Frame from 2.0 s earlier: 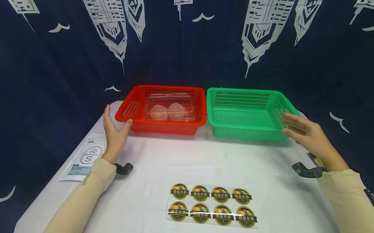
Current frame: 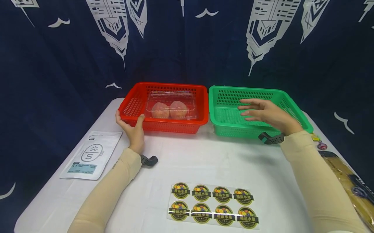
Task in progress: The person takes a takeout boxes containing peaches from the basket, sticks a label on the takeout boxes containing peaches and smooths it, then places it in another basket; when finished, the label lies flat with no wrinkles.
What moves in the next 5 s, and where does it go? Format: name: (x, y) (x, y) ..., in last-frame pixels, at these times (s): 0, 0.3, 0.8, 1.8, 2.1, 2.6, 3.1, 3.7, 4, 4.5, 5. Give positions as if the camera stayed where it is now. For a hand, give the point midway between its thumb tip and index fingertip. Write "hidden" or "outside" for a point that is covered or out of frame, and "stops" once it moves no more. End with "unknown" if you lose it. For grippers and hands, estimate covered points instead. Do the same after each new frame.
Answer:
right hand: (246, 107) (239, 106) (228, 101) (209, 93) (205, 90) (198, 88) (193, 93) (193, 96) (192, 99) (188, 104) (187, 105)

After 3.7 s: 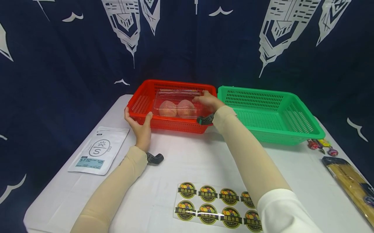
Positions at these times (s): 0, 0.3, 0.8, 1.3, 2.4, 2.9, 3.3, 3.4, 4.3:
clear plastic takeout box with two peaches: (178, 105) (176, 105) (175, 105) (174, 104) (174, 101) (178, 99) (185, 94) (185, 93) (204, 89)
right hand: (202, 96) (201, 99) (197, 104) (195, 104) (198, 89) (200, 84) (209, 79) (210, 78) (234, 79)

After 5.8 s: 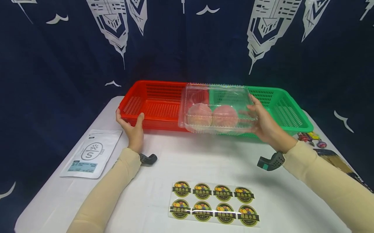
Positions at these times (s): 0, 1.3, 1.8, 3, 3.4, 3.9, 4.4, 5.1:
clear plastic takeout box with two peaches: (218, 109) (219, 143) (216, 150) stops
right hand: (252, 98) (258, 133) (253, 142) (248, 141) (248, 139) (247, 141) (234, 148) (204, 170)

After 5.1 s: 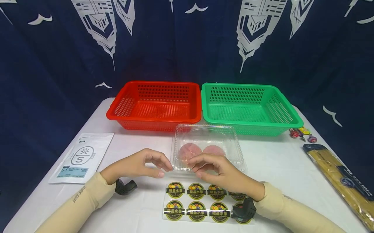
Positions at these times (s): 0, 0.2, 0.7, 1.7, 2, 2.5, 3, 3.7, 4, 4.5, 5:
round black and gold fruit label: (175, 190) (175, 190) (175, 190) (176, 190) (178, 191) (179, 193) (179, 195) (189, 188) (191, 180) (198, 166) (204, 142)
left hand: (172, 172) (169, 187) (173, 183) (176, 195) (176, 195) (175, 197) (172, 195) (175, 181) (174, 158) (175, 139) (178, 136)
right hand: (197, 169) (191, 180) (186, 191) (179, 189) (181, 189) (184, 191) (188, 193) (197, 188) (198, 180) (203, 164) (210, 142)

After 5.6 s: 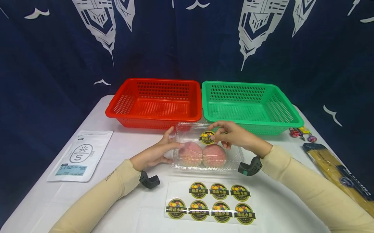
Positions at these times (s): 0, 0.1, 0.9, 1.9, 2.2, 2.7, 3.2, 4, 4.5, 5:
right hand: (214, 135) (214, 135) (213, 136) (212, 138) (219, 124) (257, 101) (300, 94) (315, 109) (304, 114) (298, 117)

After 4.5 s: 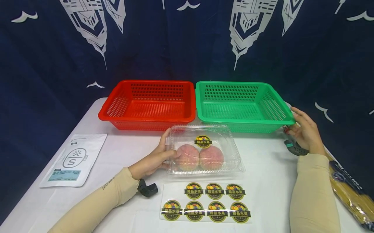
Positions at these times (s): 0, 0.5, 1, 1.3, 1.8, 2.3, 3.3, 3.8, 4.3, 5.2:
clear plastic takeout box with two peaches: (203, 150) (203, 150) (205, 148) (209, 145) (221, 127) (236, 114) (246, 99) (247, 97) (244, 98) (240, 104)
round black and gold fruit label: (203, 142) (203, 142) (205, 139) (209, 134) (220, 116) (235, 103) (246, 88) (245, 87) (244, 89) (240, 97)
left hand: (177, 141) (178, 140) (177, 135) (178, 130) (187, 112) (202, 98) (217, 87) (220, 88) (221, 89) (221, 93)

